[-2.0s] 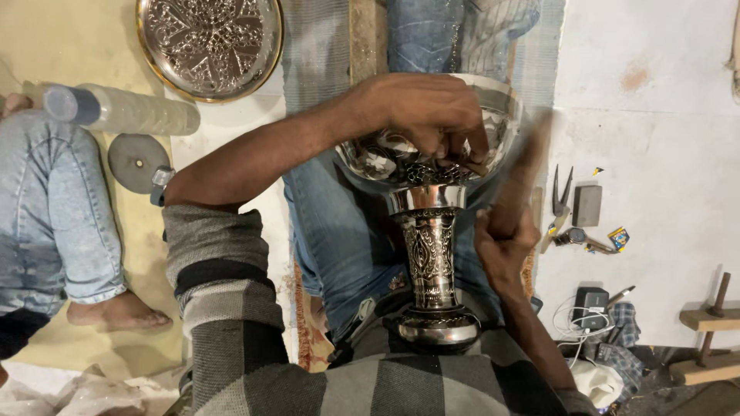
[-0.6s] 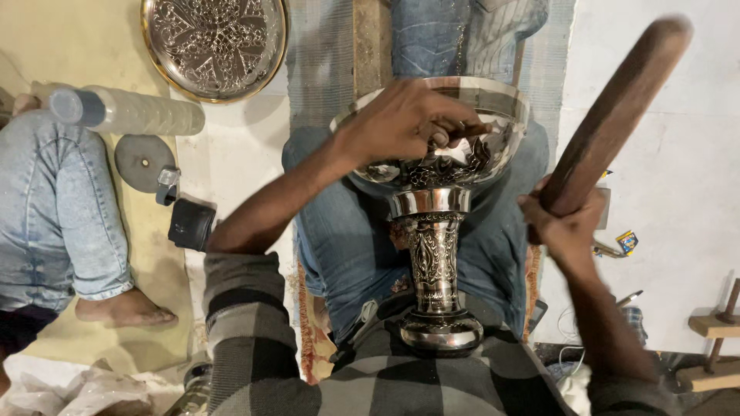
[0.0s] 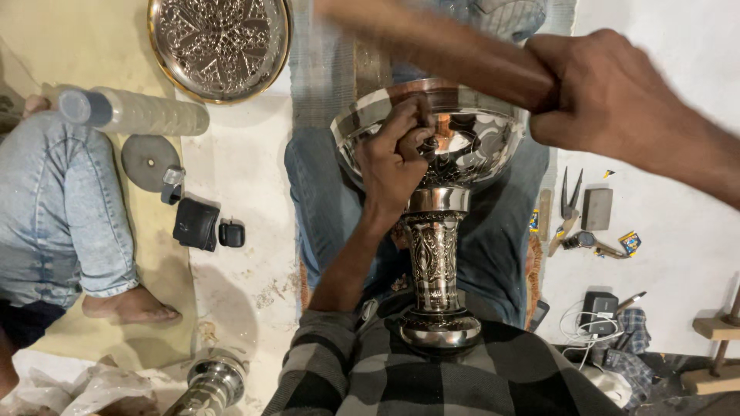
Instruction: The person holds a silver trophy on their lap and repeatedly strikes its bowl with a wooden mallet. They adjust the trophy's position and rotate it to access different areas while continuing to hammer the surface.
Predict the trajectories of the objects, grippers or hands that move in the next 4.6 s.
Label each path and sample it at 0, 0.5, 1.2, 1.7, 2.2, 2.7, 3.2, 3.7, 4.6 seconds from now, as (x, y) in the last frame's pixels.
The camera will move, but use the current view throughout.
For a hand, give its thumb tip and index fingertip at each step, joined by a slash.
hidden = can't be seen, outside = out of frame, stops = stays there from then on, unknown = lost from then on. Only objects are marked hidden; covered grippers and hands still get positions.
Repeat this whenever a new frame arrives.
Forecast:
wooden mallet stick: (457, 55) (413, 51) (530, 182) (558, 125) (602, 104) (538, 158) (498, 187) (509, 182) (576, 211)
small metal chisel: (423, 116) (414, 118) (464, 111) (466, 121) (470, 133) (472, 153) (467, 169) (481, 151) (470, 154)
left hand: (412, 132)/(423, 106) (405, 132)/(416, 108) (446, 119)/(479, 98) (431, 126)/(475, 101) (430, 130)/(476, 116) (445, 138)/(486, 144) (447, 149)/(478, 148) (457, 147)/(491, 143) (446, 133)/(482, 149)
right hand: (552, 121)/(558, 91) (518, 107)/(524, 68) (477, 232)/(491, 223) (505, 195)/(518, 180) (532, 179)/(544, 180) (502, 199)/(517, 191) (478, 219)/(497, 211) (458, 218)/(476, 221) (498, 211)/(508, 213)

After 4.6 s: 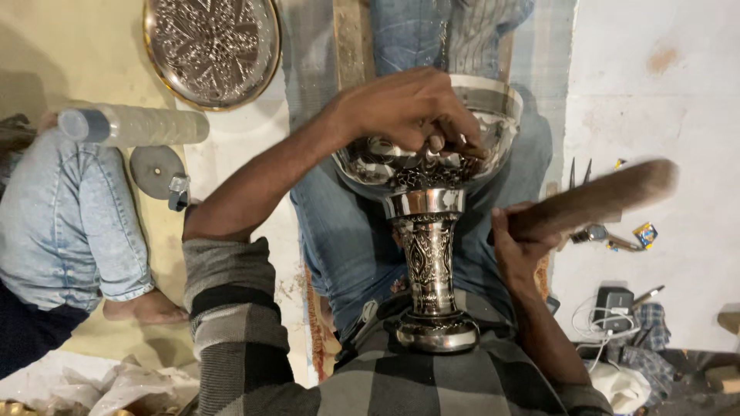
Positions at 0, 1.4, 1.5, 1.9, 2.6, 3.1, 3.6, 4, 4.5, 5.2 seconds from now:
wooden mallet stick: (584, 205) (376, 82) (400, 86) (526, 107) (463, 86) (556, 113) (522, 163) (509, 179) (547, 220) (554, 210)
small metal chisel: (468, 150) (395, 121) (386, 123) (440, 106) (433, 120) (467, 130) (472, 160) (468, 171) (462, 168) (472, 158)
left hand: (443, 130)/(480, 145) (395, 139)/(397, 125) (394, 128)/(385, 119) (427, 119)/(441, 85) (418, 123)/(436, 109) (419, 132)/(476, 116) (430, 145)/(482, 148) (435, 151)/(471, 162) (437, 146)/(471, 155) (436, 139)/(479, 152)
right hand: (502, 207)/(513, 208) (475, 101)/(483, 66) (504, 97)/(490, 68) (484, 170)/(496, 163) (536, 133)/(543, 111) (504, 190)/(518, 186) (479, 201)/(496, 200) (477, 203)/(483, 204) (473, 205)/(483, 200) (479, 202)/(491, 205)

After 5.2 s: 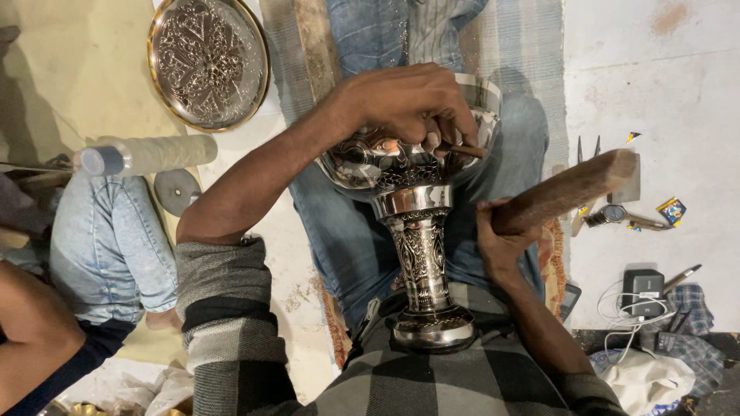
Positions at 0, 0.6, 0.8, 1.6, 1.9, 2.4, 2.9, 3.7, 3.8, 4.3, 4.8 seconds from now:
wooden mallet stick: (561, 194) (562, 130) (518, 130) (530, 103) (495, 133) (549, 64) (477, 101) (500, 152) (589, 193) (517, 156) (512, 168)
small metal chisel: (465, 150) (456, 133) (451, 126) (438, 94) (442, 110) (430, 113) (430, 121) (456, 161) (457, 161) (466, 141) (462, 152)
left hand: (427, 135)/(471, 143) (407, 126)/(461, 121) (408, 126)/(454, 113) (427, 114)/(446, 78) (409, 118)/(450, 92) (421, 127)/(434, 94) (420, 139)/(441, 125) (418, 150)/(462, 149) (419, 142)/(466, 153) (414, 132)/(473, 133) (423, 138)/(465, 142)
right hand: (481, 193)/(495, 195) (499, 193)/(509, 183) (502, 184)/(517, 174) (483, 180)/(497, 170) (466, 192)/(480, 180) (536, 138)/(542, 118) (514, 161)/(528, 145) (479, 192)/(492, 201) (479, 194)/(491, 197) (461, 203)/(476, 199) (490, 199)/(506, 196)

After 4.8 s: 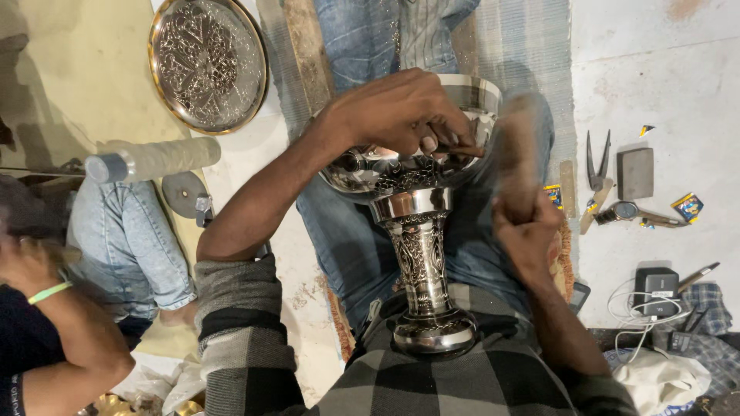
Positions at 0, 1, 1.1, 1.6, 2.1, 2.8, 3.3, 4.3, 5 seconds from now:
wooden mallet stick: (518, 164) (437, 69) (523, 64) (528, 181) (400, 117) (393, 123) (383, 68) (393, 114) (381, 128)
small metal chisel: (464, 150) (367, 124) (336, 135) (370, 144) hidden hidden (397, 129) hidden hidden
left hand: (423, 137)/(467, 141) (372, 129)/(362, 108) (354, 143)/(327, 120) (390, 144)/(367, 125) (388, 147)/(385, 146) (389, 158)/(387, 162) (386, 141)/(402, 129) (387, 154)/(408, 136) (388, 161)/(403, 141)
right hand: (495, 196)/(512, 193) (527, 117)/(527, 92) (494, 132)/(512, 110) (486, 230)/(498, 225) (500, 167)/(494, 118) (487, 136)/(480, 97) (488, 135)/(496, 88) (500, 147)/(503, 115) (495, 152)/(498, 127)

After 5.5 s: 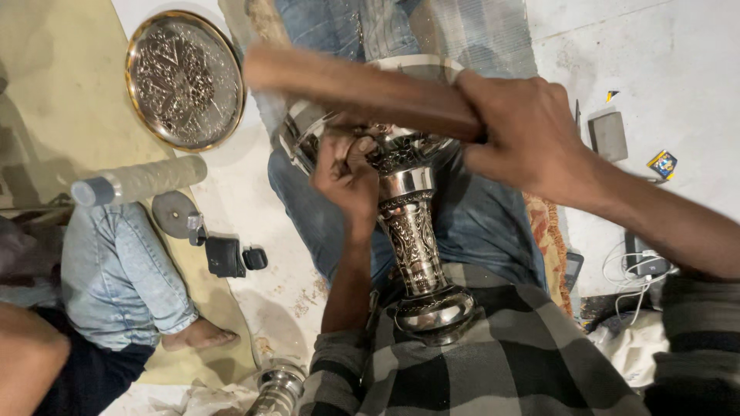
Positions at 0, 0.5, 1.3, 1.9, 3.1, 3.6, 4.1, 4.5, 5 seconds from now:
engraved silver trophy: (404, 184) (402, 184) (415, 181) (422, 175) (426, 177) (423, 179) (405, 177) (400, 182) (401, 182)
wooden mallet stick: (372, 92) (412, 75) (329, 125) (331, 145) (382, 138) (367, 156) (533, 117) (499, 162) (504, 148)
small metal chisel: (353, 131) (367, 126) hidden hidden hidden hidden (306, 133) (378, 62) (347, 68)
left hand: (354, 135)/(356, 127) (364, 138)/(373, 113) (370, 145)/(370, 130) (389, 149)/(378, 131) (401, 144)/(398, 146) (409, 151)/(397, 132) (325, 132)/(297, 109) (390, 86)/(386, 43) (366, 84)/(352, 48)
right hand: (475, 146)/(478, 108) (481, 135)/(477, 95) (435, 143)/(426, 95) (431, 145)/(417, 101) (466, 130)/(464, 98) (465, 153)/(462, 121) (486, 165)/(501, 157) (470, 203)/(477, 200) (472, 189)/(480, 177)

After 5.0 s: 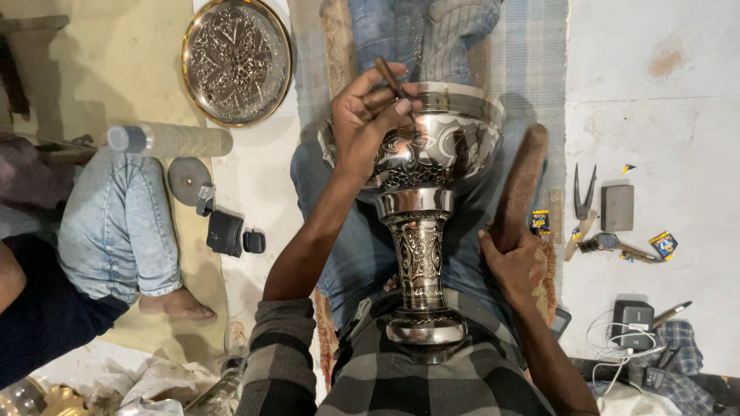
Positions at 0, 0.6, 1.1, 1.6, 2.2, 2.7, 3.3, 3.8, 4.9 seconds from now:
wooden mallet stick: (518, 194) (497, 198) (506, 158) (492, 194) (494, 189) (493, 184) (489, 156) (444, 32) (488, 84)
small metal chisel: (393, 84) (414, 84) (388, 93) (415, 78) (422, 89) (417, 88) (397, 94) (395, 98) (426, 100)
left hand: (407, 103)/(403, 68) (410, 108)/(425, 72) (402, 101)/(389, 73) (423, 97)/(425, 60) (420, 112)/(438, 73) (409, 112)/(429, 76) (396, 114)/(400, 76) (395, 114)/(393, 80) (406, 126)/(430, 85)
right hand: (479, 225)/(489, 216) (476, 233)/(483, 223) (486, 204)/(493, 196) (466, 228)/(472, 224) (474, 226)/(480, 220) (475, 226)/(482, 213) (481, 205)/(502, 159) (516, 92)/(485, 13) (541, 136)/(520, 68)

